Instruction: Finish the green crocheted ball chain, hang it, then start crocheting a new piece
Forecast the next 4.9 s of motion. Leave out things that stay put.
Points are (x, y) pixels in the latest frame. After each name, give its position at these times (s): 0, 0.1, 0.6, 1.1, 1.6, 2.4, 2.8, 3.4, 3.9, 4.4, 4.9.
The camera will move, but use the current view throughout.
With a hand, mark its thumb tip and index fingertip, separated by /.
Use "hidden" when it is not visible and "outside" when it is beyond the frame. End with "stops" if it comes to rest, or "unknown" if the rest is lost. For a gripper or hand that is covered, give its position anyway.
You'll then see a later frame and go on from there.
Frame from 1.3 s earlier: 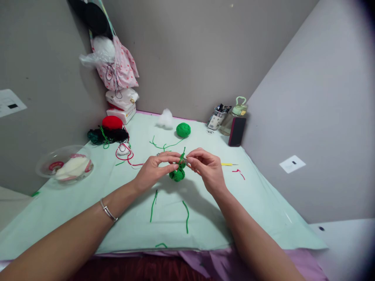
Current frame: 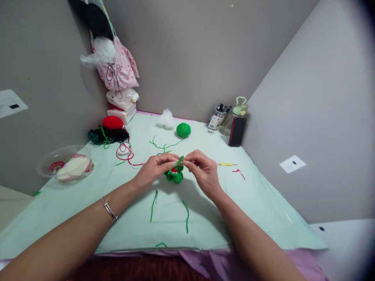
green crocheted ball chain: (175, 173) (175, 173) (174, 173) (175, 178) (172, 177) (176, 191) (181, 189) (182, 186) (184, 187) (184, 184) (180, 176)
sewing needle with green yarn: (182, 161) (181, 162) (182, 161) (178, 160) (179, 159) (184, 159) (190, 154) (190, 153) (192, 152) (196, 149) (199, 147)
left hand: (178, 162)/(180, 167) (179, 163)/(179, 168) (179, 163)/(177, 167) (181, 169)/(178, 170) (178, 165)/(176, 170) (186, 182)/(183, 184) (184, 187)/(187, 180) (189, 183)/(190, 179) (189, 181)/(187, 180) (190, 180)/(188, 176) (184, 168)/(186, 168)
right hand: (182, 162)/(182, 165) (181, 162)/(181, 166) (183, 161)/(182, 169) (183, 159)/(179, 157) (181, 162)/(178, 161) (186, 158)/(186, 162) (190, 153)/(192, 159) (190, 153)/(192, 159) (192, 150)/(194, 160) (195, 148)/(197, 157) (200, 147)/(201, 151)

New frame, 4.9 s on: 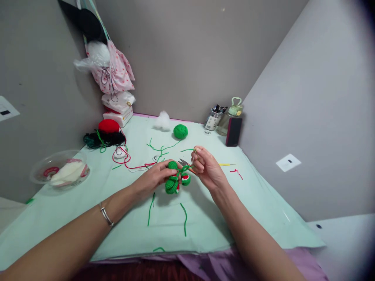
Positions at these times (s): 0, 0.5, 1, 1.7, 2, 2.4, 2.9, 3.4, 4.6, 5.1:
green crocheted ball chain: (176, 178) (172, 173) (175, 181) (174, 176) (171, 168) (170, 167) (170, 168) (173, 169) (170, 166) (171, 165)
sewing needle with green yarn: (195, 148) (194, 150) (195, 149) (194, 150) (185, 156) (181, 158) (180, 159) (182, 160) (179, 159) (177, 160)
left hand: (180, 171)/(182, 170) (177, 167)/(179, 161) (181, 183)/(180, 174) (177, 164)/(180, 163) (172, 158)/(174, 153) (169, 158)/(174, 151) (169, 158)/(174, 152) (170, 161)/(176, 153) (173, 162)/(170, 153) (173, 163)/(171, 156)
right hand: (195, 148)/(196, 152) (194, 151)/(195, 153) (194, 149)/(195, 152) (195, 150)/(196, 153) (192, 152)/(192, 155) (190, 158)/(188, 159) (190, 163)/(187, 163) (191, 167)/(184, 166) (184, 161)/(182, 164) (182, 163)/(178, 165)

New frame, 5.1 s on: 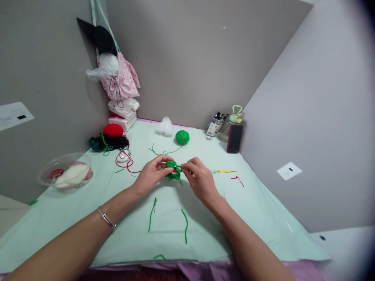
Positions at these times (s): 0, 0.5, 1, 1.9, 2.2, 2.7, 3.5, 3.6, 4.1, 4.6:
green crocheted ball chain: (173, 170) (176, 172) (176, 172) (174, 173) (175, 181) (173, 187) (174, 196) (174, 196) (177, 194) (176, 194)
sewing needle with green yarn: (179, 165) (181, 166) (179, 168) (182, 165) (179, 164) (180, 168) (188, 163) (190, 161) stops
left hand: (176, 168)/(174, 162) (175, 167)/(176, 161) (177, 169)/(177, 161) (176, 164)/(174, 164) (179, 169)/(180, 169) (181, 171)/(181, 178) (185, 180)/(185, 186) (185, 181)/(186, 185) (184, 177)/(184, 183) (185, 178)/(180, 187)
right hand: (184, 168)/(180, 170) (183, 169)/(182, 172) (180, 169)/(181, 171) (181, 169)/(182, 162) (179, 170)/(180, 165) (179, 172)/(181, 174) (188, 163)/(190, 170) (190, 161)/(192, 168) (189, 161)/(190, 165) (191, 158)/(191, 163)

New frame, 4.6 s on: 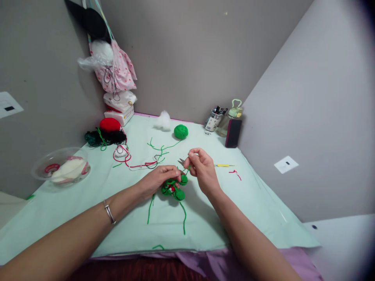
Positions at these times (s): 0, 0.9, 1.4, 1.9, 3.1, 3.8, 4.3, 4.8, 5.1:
green crocheted ball chain: (175, 187) (170, 190) (173, 180) (169, 170) (170, 168) (170, 164) (169, 163) (171, 164) (170, 167)
sewing needle with green yarn: (191, 154) (198, 147) (200, 144) (181, 156) (177, 162) stops
left hand: (183, 171)/(179, 181) (183, 181)/(184, 178) (176, 163)/(181, 166) (172, 155)/(176, 155) (173, 158)/(173, 154) (172, 156)/(169, 154) stops
right hand: (189, 152)/(189, 156) (197, 150)/(197, 153) (199, 149)/(198, 152) (185, 159)/(181, 163) (177, 164)/(175, 167) (175, 165)/(174, 167) (176, 165)/(176, 168) (176, 164)/(175, 166) (175, 165)/(174, 165)

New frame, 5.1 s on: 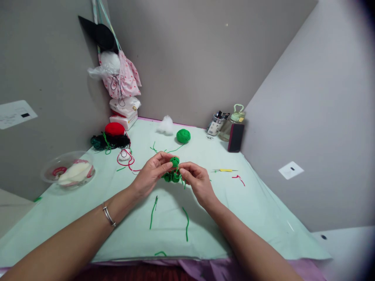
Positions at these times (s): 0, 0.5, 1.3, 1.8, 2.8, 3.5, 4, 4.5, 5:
green crocheted ball chain: (173, 172) (175, 173) (175, 183) (175, 185) (176, 189) (172, 172) (173, 174) (173, 171) (174, 178)
sewing needle with green yarn: (179, 168) (180, 167) (182, 165) (183, 166) (195, 153) (181, 165) stops
left hand: (176, 162)/(173, 160) (178, 166)/(173, 163) (182, 170)/(181, 170) (183, 170)/(184, 173) (183, 173)/(184, 174) (177, 167)/(176, 161) (178, 172)/(178, 165) (178, 171)/(178, 163) (179, 172)/(177, 167)
right hand: (178, 169)/(177, 170) (179, 168)/(179, 169) (182, 167)/(182, 168) (183, 166)/(184, 169) (196, 156)/(197, 157) (186, 168)/(182, 172) (182, 169)/(181, 173) (182, 169)/(181, 172) (185, 165)/(182, 167)

